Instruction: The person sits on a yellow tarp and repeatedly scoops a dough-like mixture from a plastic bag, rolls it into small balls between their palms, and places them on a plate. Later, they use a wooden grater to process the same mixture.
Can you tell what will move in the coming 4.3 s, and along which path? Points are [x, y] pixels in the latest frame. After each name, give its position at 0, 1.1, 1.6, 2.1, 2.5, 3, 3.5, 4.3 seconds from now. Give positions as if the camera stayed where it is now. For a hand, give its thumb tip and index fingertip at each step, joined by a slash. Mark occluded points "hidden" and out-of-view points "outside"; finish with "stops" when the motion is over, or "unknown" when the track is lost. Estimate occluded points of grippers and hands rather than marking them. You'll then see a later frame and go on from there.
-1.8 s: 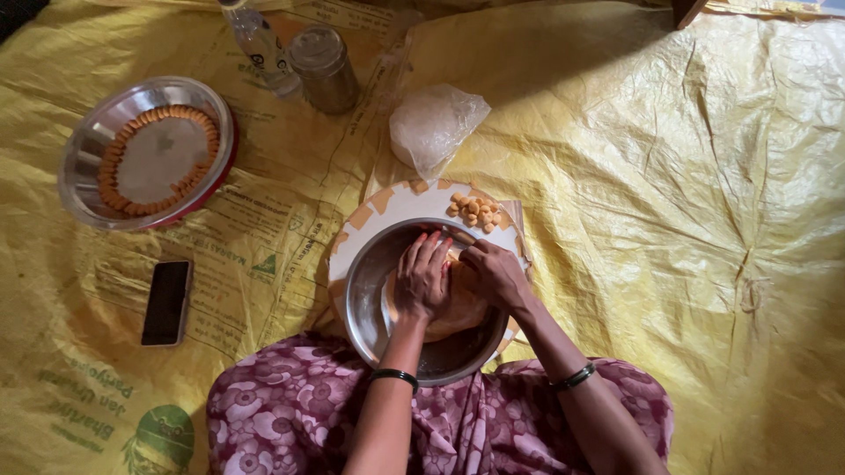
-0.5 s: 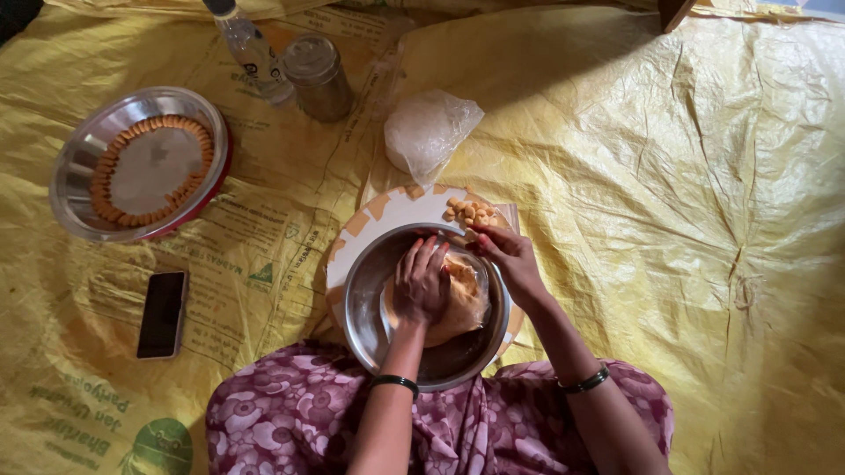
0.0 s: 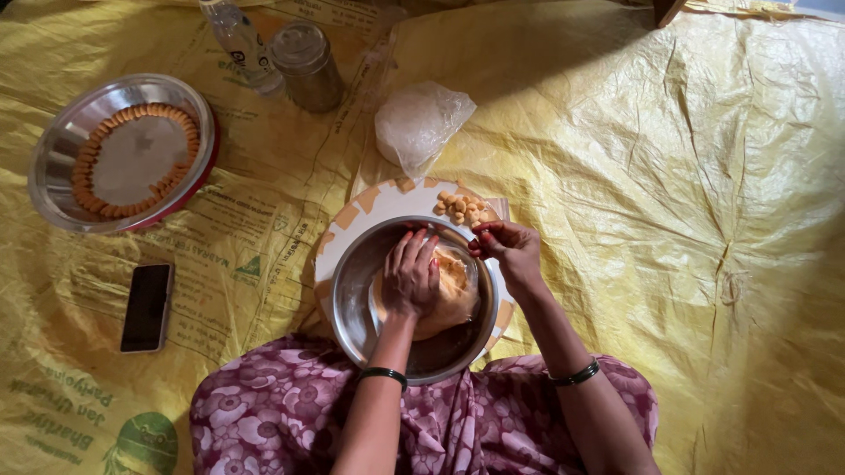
small orange dough ball: [475, 243] [461, 236] [468, 235] [471, 243] [468, 235] [461, 231] [479, 234] [467, 232]

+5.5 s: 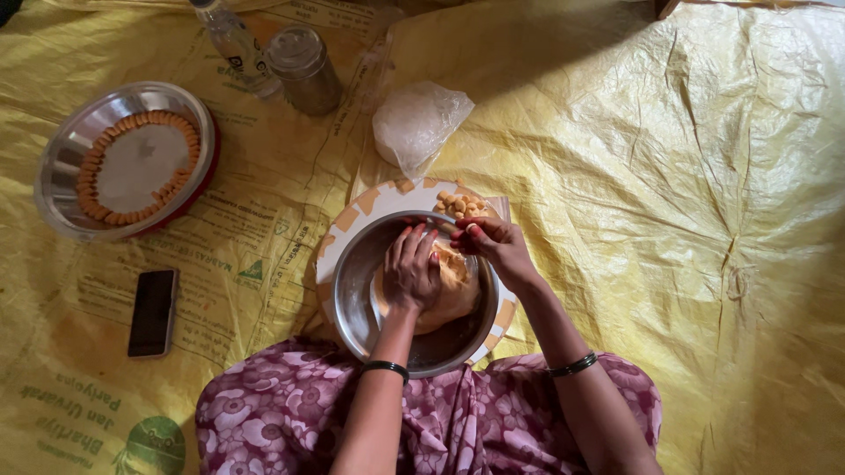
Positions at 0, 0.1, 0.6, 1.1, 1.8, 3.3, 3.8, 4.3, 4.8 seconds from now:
left hand: [435, 253]/[432, 231] [437, 252]/[432, 230] [448, 231]/[447, 236] [456, 238]/[456, 243] [451, 233]/[453, 241] [444, 238]/[435, 241] [443, 240]/[434, 241] [444, 238]/[435, 243] [395, 187]/[438, 169]
right hand: [473, 227]/[460, 223] [469, 230]/[457, 228] [461, 240]/[454, 224] [456, 246]/[452, 234] [466, 232]/[463, 228] [478, 224]/[469, 213] [485, 221]/[474, 218] [483, 225]/[474, 217] [442, 263]/[432, 229]

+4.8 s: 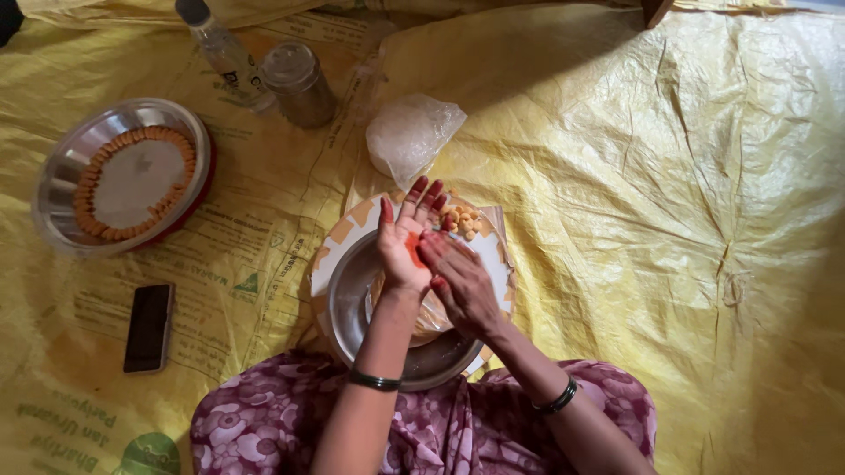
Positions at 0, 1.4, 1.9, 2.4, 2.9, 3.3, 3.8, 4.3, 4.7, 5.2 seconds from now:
left hand: [385, 202]/[429, 182] [384, 207]/[439, 183] [383, 206]/[437, 182] [386, 208]/[447, 183] [390, 205]/[451, 184] [383, 206]/[444, 180] [391, 207]/[448, 187] [383, 205]/[445, 181] [384, 205]/[447, 184] [375, 202]/[437, 177]
right hand: [434, 276]/[423, 242] [438, 279]/[430, 244] [434, 297]/[416, 257] [449, 279]/[441, 242] [445, 299]/[427, 259] [451, 301]/[430, 265] [434, 271]/[431, 261] [448, 276]/[442, 237] [451, 279]/[443, 238] [442, 306]/[420, 266]

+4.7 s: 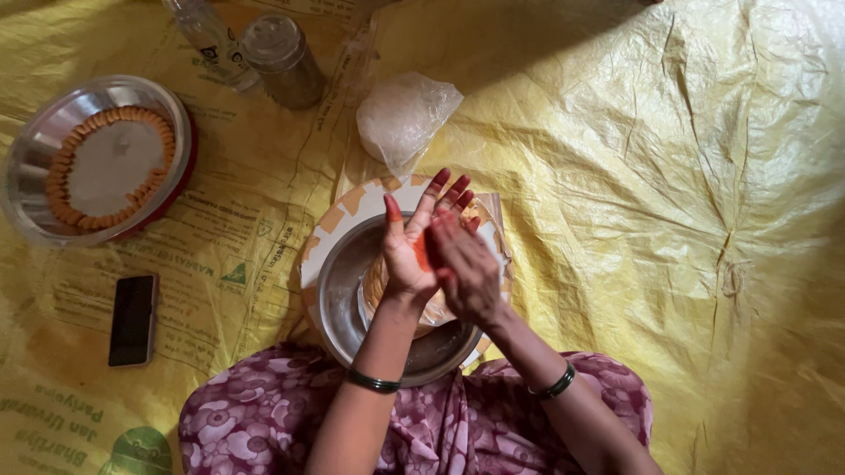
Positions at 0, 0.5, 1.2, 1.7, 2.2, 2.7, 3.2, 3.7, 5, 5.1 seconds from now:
small orange dough ball: hidden hidden hidden hidden [432, 243] [450, 216] hidden hidden hidden hidden
left hand: [378, 195]/[445, 171] [368, 193]/[434, 164] [371, 193]/[439, 165] [364, 191]/[432, 163] [360, 192]/[443, 165] [448, 226]/[441, 202] [451, 271]/[431, 232] [435, 262]/[426, 232] [415, 247]/[412, 226] [414, 247]/[411, 227]
right hand: [448, 273]/[441, 229] [439, 302]/[417, 259] [445, 290]/[424, 251] [449, 270]/[435, 229] [453, 240]/[445, 220] [512, 204]/[517, 193] [495, 223]/[485, 212] [485, 209]/[478, 200] [433, 260]/[431, 255] [433, 262]/[431, 253]

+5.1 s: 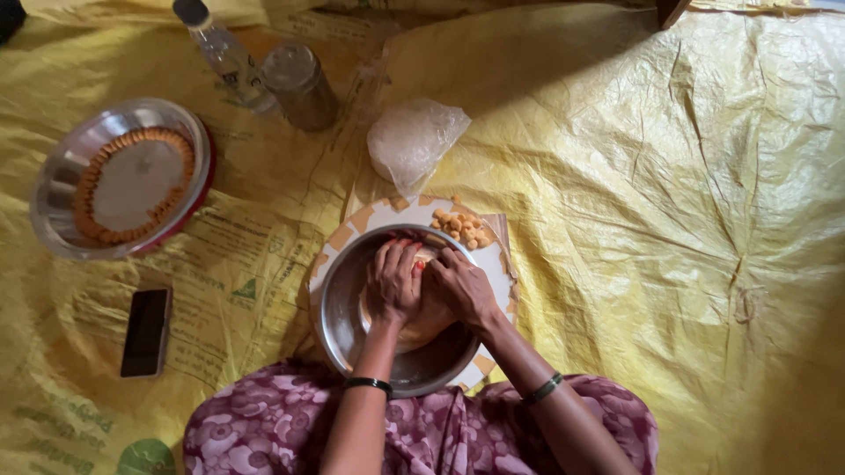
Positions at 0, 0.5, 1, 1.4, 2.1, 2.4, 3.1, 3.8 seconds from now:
right hand: [438, 279]/[436, 270] [436, 285]/[431, 274] [433, 274]/[435, 267] [440, 272]/[436, 264] [455, 247]/[449, 231] [460, 241]/[449, 234] [448, 237]/[442, 232] [447, 246]/[439, 241]

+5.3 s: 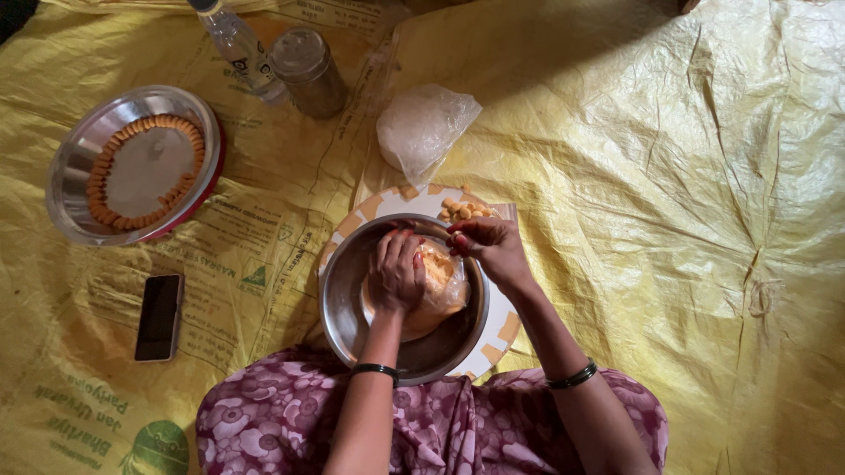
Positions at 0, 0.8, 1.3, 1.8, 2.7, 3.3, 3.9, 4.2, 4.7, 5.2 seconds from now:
left hand: [415, 257]/[418, 241] [416, 258]/[418, 242] [420, 243]/[419, 233] [381, 205]/[434, 178] [383, 206]/[443, 181] [388, 202]/[449, 177] [393, 199]/[453, 176] stops
right hand: [456, 237]/[450, 226] [454, 239]/[448, 228] [462, 234]/[454, 224] [435, 278]/[434, 232] [441, 285]/[431, 250] [453, 287]/[433, 254] [441, 297]/[431, 256] [445, 296]/[436, 251] [449, 284]/[446, 242] [445, 306]/[436, 254]

